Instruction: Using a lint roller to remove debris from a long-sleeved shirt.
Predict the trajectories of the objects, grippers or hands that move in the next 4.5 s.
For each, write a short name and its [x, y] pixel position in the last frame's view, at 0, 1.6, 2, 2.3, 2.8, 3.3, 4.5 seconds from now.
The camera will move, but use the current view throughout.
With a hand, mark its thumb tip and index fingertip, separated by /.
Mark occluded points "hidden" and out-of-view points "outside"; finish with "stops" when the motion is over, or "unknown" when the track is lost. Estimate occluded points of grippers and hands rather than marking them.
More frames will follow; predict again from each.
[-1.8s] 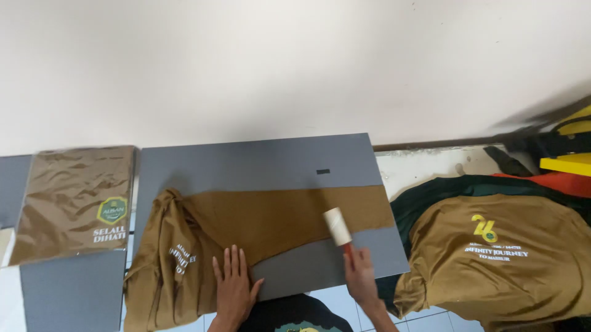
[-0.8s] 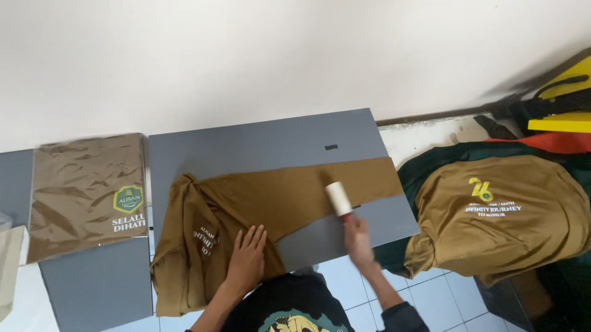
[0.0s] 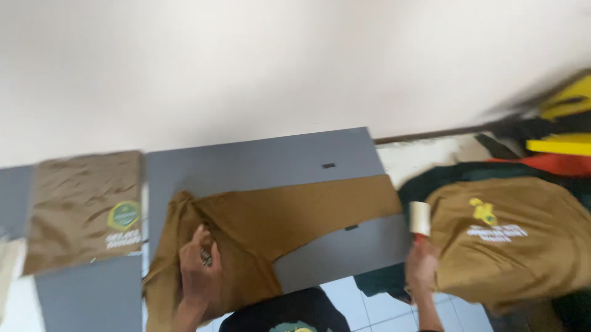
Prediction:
lint roller with red handle: [419, 223] hidden hidden [367, 201] [349, 191] [346, 194] [249, 277]
brown long-sleeved shirt: [226, 249] [405, 234] [430, 209] [401, 221] [413, 221] [381, 228] [338, 237]
left hand: [217, 250]/[207, 231] [260, 246]/[255, 228] [293, 225]/[287, 216] [285, 205]/[273, 204] [245, 278]/[230, 272] [199, 289]/[189, 275] [168, 307]/[157, 277]

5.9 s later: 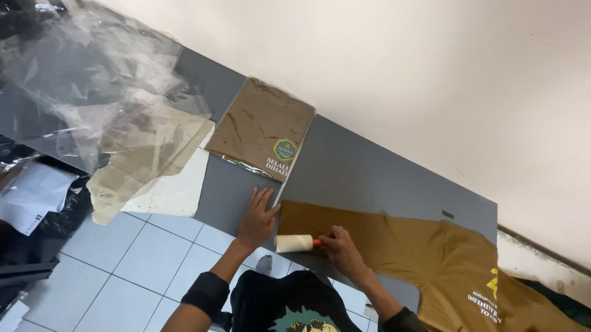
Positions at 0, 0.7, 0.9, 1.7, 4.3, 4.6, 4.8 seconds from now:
lint roller with red handle: [301, 243] [426, 233] [411, 233] [368, 240] [529, 233] [560, 235] [565, 233]
brown long-sleeved shirt: [457, 277] [463, 280] [468, 284] [472, 296] [500, 294] stops
left hand: [271, 215]/[280, 205] [284, 221]/[285, 213] [284, 219]/[285, 213] [281, 224]/[278, 221] unknown
right hand: [324, 243]/[323, 234] [407, 256]/[417, 256] [399, 256]/[408, 257] [362, 265]/[369, 260] [517, 240]/[526, 244] [538, 231]/[553, 233] [542, 230]/[555, 232]

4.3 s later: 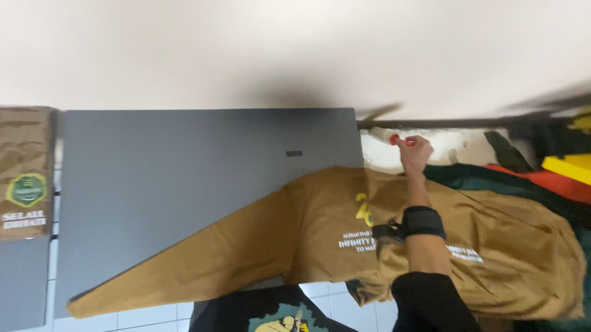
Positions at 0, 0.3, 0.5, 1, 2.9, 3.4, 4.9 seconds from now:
lint roller with red handle: [390, 137] [412, 130] [413, 126] [411, 151] stops
brown long-sleeved shirt: [351, 235] [351, 235] [351, 235] [351, 235] [326, 327] [213, 224] [260, 301]
right hand: [399, 140]/[408, 140] [412, 123]/[426, 119] [415, 120]/[427, 116] [413, 159]/[441, 143] [516, 153]/[530, 134] [327, 216]/[338, 195] outside/[380, 320]

